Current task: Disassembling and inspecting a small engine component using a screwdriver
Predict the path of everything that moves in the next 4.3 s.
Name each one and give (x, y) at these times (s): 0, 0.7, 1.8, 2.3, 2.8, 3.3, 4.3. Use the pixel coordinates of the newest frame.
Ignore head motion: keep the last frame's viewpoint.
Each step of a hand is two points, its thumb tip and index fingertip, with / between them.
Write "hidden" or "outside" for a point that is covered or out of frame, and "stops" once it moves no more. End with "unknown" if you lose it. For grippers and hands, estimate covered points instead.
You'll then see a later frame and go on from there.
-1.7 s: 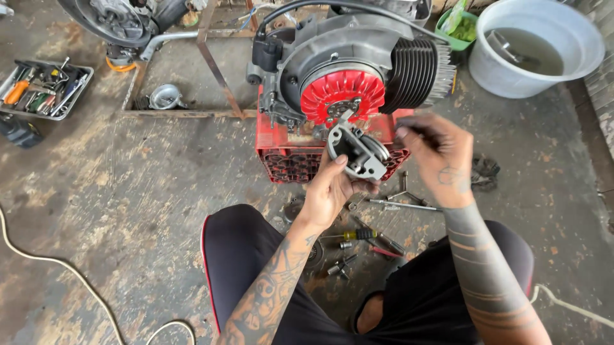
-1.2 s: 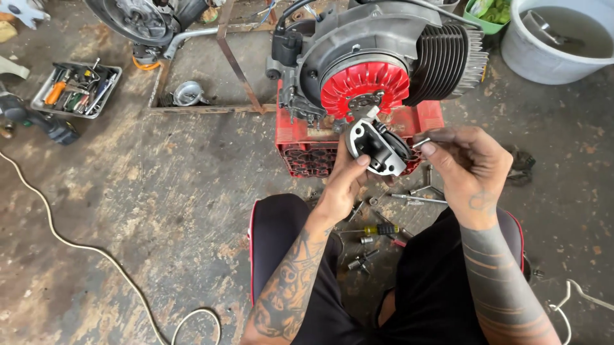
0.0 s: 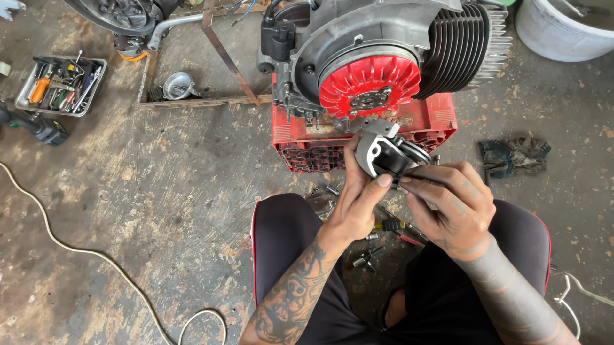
silver gear selector housing: (389, 153) (375, 171) (390, 166) (386, 186) (382, 189) (387, 192) (390, 195)
small metal pin: (396, 182) (384, 194) hidden hidden hidden hidden hidden
left hand: (389, 183)/(371, 129) (385, 199)/(356, 143) (385, 200)/(386, 154) (376, 213)/(383, 161) (370, 213)/(383, 171) (378, 214)/(386, 164) (387, 218)/(388, 164)
right hand: (404, 183)/(403, 183) (393, 192)/(399, 189) (401, 194)/(398, 189) (423, 221)/(408, 175) (418, 226)/(406, 188) (420, 222)/(409, 181) (415, 235)/(414, 179)

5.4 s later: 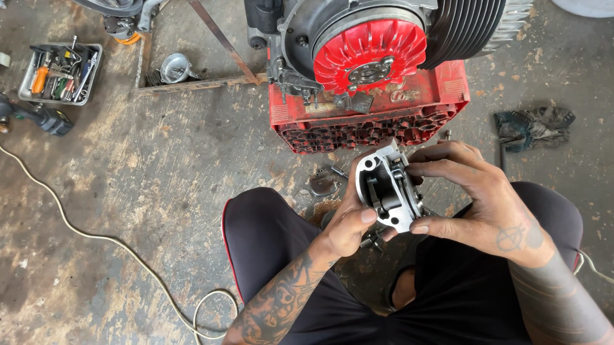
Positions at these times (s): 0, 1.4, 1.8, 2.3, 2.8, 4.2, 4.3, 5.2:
left hand: (374, 212)/(386, 146) (386, 214)/(391, 151) (386, 214)/(385, 150) (380, 215)/(382, 149) (381, 212)/(387, 149) (364, 179)/(380, 151) (364, 178)/(379, 151) (390, 203)/(383, 144)
right hand: (413, 236)/(409, 176) (414, 246)/(417, 174) (408, 236)/(414, 177) (413, 221)/(410, 170) (404, 229)/(412, 175) (414, 210)/(406, 170) (414, 191)/(406, 175) (414, 212)/(412, 176)

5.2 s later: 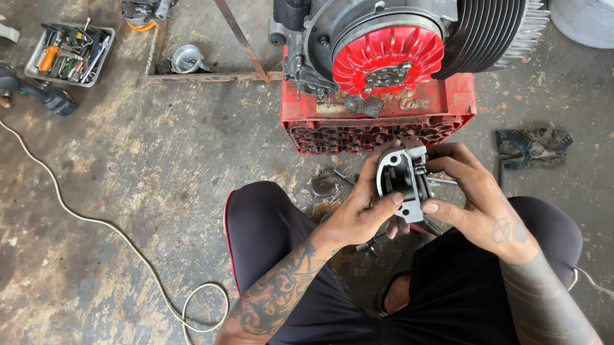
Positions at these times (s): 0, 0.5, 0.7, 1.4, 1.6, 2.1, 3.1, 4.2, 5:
silver gear selector housing: (403, 182) (386, 184) (385, 183) (383, 180) (380, 179) (357, 212) (313, 125) (312, 115) (316, 107)
left hand: (399, 199)/(396, 143) (378, 192)/(384, 147) (369, 180)/(383, 147) (352, 165)/(382, 145) (353, 161)/(388, 166) (344, 173)/(372, 227) (309, 140)/(291, 112) (304, 129)/(290, 105) (308, 123)/(296, 100)
right hand: (422, 210)/(421, 176) (402, 233)/(411, 170) (400, 229)/(410, 168) (395, 220)/(406, 167) (393, 207)/(414, 167) (380, 205)/(363, 171) (337, 119)/(345, 109) (335, 115)/(338, 105) (337, 108)/(336, 95)

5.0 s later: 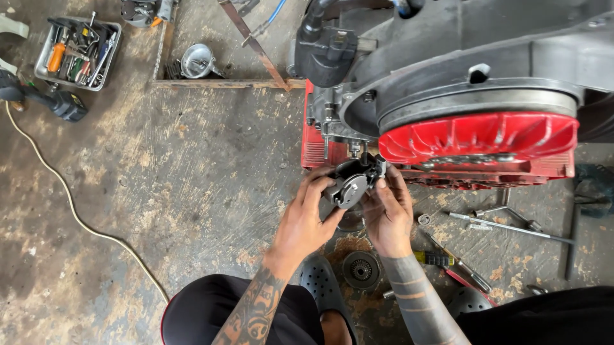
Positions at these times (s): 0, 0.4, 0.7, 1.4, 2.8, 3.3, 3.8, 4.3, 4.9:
silver gear selector housing: (356, 182) (357, 184) (356, 175) (355, 173) (358, 169) (359, 171) (351, 162) (352, 158) (356, 156)
left hand: (346, 205)/(332, 182) (347, 205)/(324, 170) (342, 199)/(318, 160) (344, 199)/(329, 165) (336, 177)/(335, 159) (332, 177)/(332, 162) (327, 174)/(329, 154) (321, 163)/(329, 145) (330, 159)/(325, 138)
right hand: (382, 181)/(381, 161) (391, 187)/(390, 171) (392, 182)/(394, 172) (390, 176)/(389, 169) (388, 173)/(381, 164) (395, 171)/(379, 167) (379, 166)/(373, 151) (372, 164)/(373, 146) (378, 159)/(374, 141)

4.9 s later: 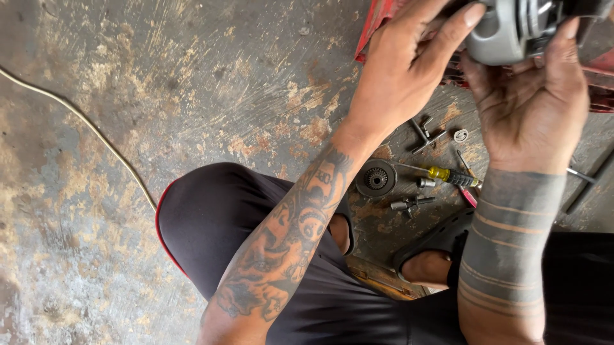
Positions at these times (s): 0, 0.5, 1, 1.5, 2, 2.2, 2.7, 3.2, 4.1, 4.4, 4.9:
silver gear selector housing: (513, 27) (497, 10) (496, 6) (485, 8) outside stops
left hand: (472, 25)/outside (451, 29)/outside (449, 23)/outside (426, 21)/(423, 5) (424, 90)/(406, 35) (420, 112)/(404, 49) (444, 45)/outside (392, 91)/(379, 33) (369, 116)/(368, 89) (375, 118)/(374, 89) (365, 118)/(365, 90)
right hand: (574, 34)/(538, 6) (549, 32)/(540, 8) (510, 52)/(500, 41) (477, 78)/(443, 80) (470, 134)/(451, 130) (476, 134)/(460, 130) (467, 145)/(458, 141) (468, 136)/(466, 132) (407, 146)/(421, 131) (423, 129)/(431, 123) (419, 128)/(430, 126)

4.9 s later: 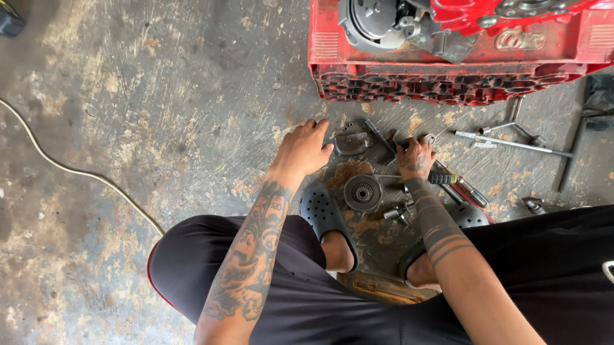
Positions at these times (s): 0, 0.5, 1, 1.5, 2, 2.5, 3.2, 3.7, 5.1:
silver gear selector housing: (376, 22) (376, 22) (376, 22) (371, 60) (371, 170) (390, 211) (389, 206) (393, 204) (409, 207)
small threaded metal plug: hidden hidden hidden (408, 147) (431, 139) (457, 238) (442, 239) (437, 221) (447, 213)
left hand: (328, 147)/(324, 124) (332, 146)/(327, 124) (368, 25)/(352, 18) (360, 45)/(357, 40) (329, 135)/(366, 130) (383, 184)/(399, 163) (389, 184)/(391, 163) (397, 184)/(397, 166) (421, 191)/(417, 168)
right hand: (397, 149)/(407, 145) (397, 147)/(405, 147) (397, 153)/(405, 151) (400, 155)/(408, 149) (438, 153)/(445, 139) (462, 243)/(469, 234) (461, 242)/(461, 235) (452, 228)/(457, 225) (464, 206)/(450, 230)

